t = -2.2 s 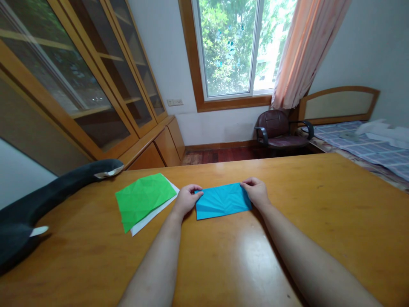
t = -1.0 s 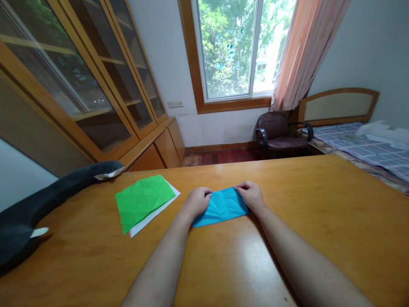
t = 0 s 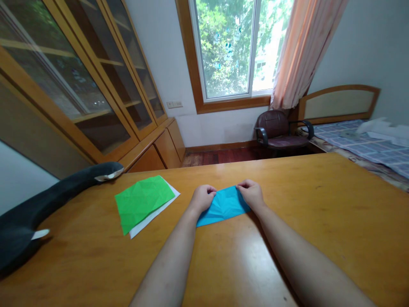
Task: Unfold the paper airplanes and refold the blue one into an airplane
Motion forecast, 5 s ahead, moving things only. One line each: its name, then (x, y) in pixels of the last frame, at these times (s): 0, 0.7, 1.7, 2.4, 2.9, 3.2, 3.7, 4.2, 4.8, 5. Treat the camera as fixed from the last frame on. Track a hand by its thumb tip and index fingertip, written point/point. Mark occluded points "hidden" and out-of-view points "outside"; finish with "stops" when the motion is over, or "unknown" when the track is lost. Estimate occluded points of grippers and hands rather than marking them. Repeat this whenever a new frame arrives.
left hand: (215, 193)/(217, 193) (215, 196)/(220, 197) (212, 198)/(220, 198) (220, 202)/(220, 204) (225, 201)/(234, 197) stops
right hand: (237, 185)/(237, 188) (239, 189)/(236, 191) (240, 189)/(237, 192) (240, 190)/(237, 191) (239, 189)/(237, 191) (239, 189)/(236, 189) (239, 203)/(231, 206) (237, 218)/(235, 225) (235, 224)/(223, 224) (232, 226)/(220, 224)

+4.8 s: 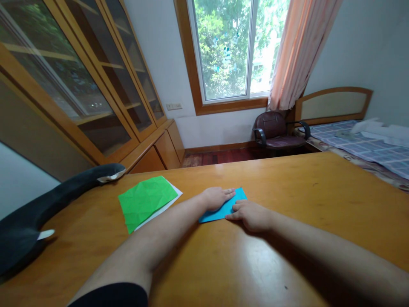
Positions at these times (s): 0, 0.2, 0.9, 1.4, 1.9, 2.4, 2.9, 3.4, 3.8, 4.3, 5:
blue paper sheet: (224, 208) (224, 209) (227, 205) (225, 208) (226, 207) (225, 209) (226, 206) (227, 203) (224, 203) (227, 199) (227, 193)
left hand: (227, 200)/(237, 195) (227, 200)/(237, 195) (225, 202)/(237, 195) (226, 201)/(237, 194) (225, 199)/(238, 194) (225, 200)/(232, 199) (223, 196)/(227, 193) (230, 205)/(223, 193) (228, 208)/(214, 193) (229, 204)/(216, 189) (215, 189)/(198, 178)
right hand: (237, 221)/(225, 221) (233, 223)/(222, 222) (214, 235)/(200, 229) (238, 224)/(232, 222) (267, 216)/(257, 216) (231, 195)/(227, 180) (234, 199)/(229, 189) (232, 202)/(229, 197) (232, 201)/(230, 197) (243, 188)/(243, 176) (242, 186)/(243, 177)

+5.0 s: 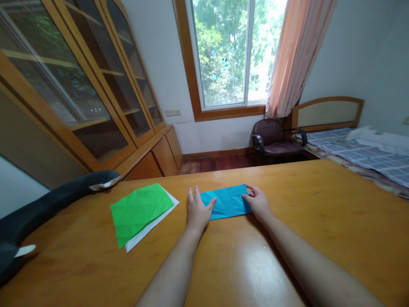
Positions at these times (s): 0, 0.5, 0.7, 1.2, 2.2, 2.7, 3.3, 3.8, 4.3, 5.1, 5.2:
blue paper sheet: (226, 202) (226, 199) (226, 199) (227, 200) (229, 209) (232, 216) (235, 210) stops
left hand: (213, 198)/(196, 186) (212, 197)/(207, 193) (211, 196)/(208, 194) (211, 196)/(208, 194) (225, 208)/(225, 200) (219, 205)/(218, 196) (217, 201)/(214, 196) stops
right hand: (242, 195)/(242, 186) (247, 187)/(247, 191) (248, 187)/(248, 191) (248, 188)/(250, 187) (237, 203)/(232, 193) (235, 204)/(234, 200) (250, 198)/(250, 193) (249, 196)/(253, 196) (249, 196)/(253, 196) (249, 195)/(249, 192) (250, 194)/(249, 190)

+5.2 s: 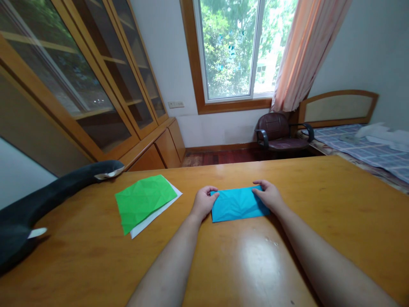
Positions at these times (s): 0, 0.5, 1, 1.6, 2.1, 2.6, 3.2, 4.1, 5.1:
blue paper sheet: (240, 204) (238, 211) (237, 208) (238, 206) (238, 204) (227, 187) (221, 177) (223, 181) (225, 180)
left hand: (219, 193)/(218, 191) (221, 195)/(221, 192) (221, 191)/(217, 185) (221, 195)/(220, 188) (224, 211)/(227, 196) (222, 201)/(222, 189) (225, 195)/(215, 182) (223, 201)/(217, 184) (222, 204)/(225, 187)
right hand: (253, 188)/(252, 183) (226, 195)/(225, 193) (225, 191)/(224, 194) (226, 190)/(226, 194) (226, 189)/(226, 194) (234, 173)/(231, 169) (223, 194)/(220, 187) (249, 180)/(252, 172) (240, 181)/(240, 177)

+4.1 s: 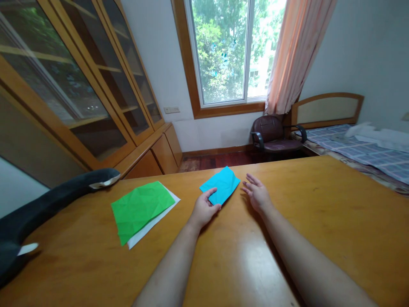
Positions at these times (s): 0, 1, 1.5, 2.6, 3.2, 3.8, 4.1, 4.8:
blue paper sheet: (220, 185) (222, 185) (234, 190) (223, 205) (221, 211) (220, 212) (221, 213) (224, 215)
left hand: (221, 206)/(215, 189) (220, 208)/(223, 191) (238, 225)/(245, 212) (223, 195)/(209, 186) (222, 201)/(206, 183) (207, 208)/(199, 182) (199, 206)/(195, 187) (227, 220)/(227, 205)
right hand: (245, 184)/(248, 175) (237, 184)/(237, 180) (235, 184)/(235, 186) (226, 192)/(225, 188) (228, 197)/(225, 182) (241, 200)/(232, 181) (243, 201)/(233, 185) (242, 202)/(232, 189)

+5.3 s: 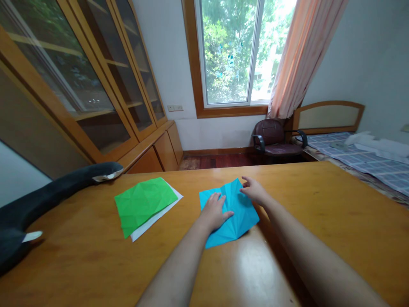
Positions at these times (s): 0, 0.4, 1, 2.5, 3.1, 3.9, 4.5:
blue paper sheet: (229, 210) (217, 218) (219, 213) (223, 229) (222, 220) (218, 219) (216, 220)
left hand: (232, 212)/(227, 197) (209, 186)/(206, 183) (208, 190)/(195, 178) (208, 193)/(209, 194) (195, 177)/(195, 180) (212, 188)/(212, 185) (226, 201)/(226, 194)
right hand: (240, 189)/(239, 179) (219, 204)/(216, 206) (227, 196)/(228, 202) (223, 205)/(223, 210) (225, 198)/(224, 203) (223, 199)/(218, 196) (225, 190)/(221, 195)

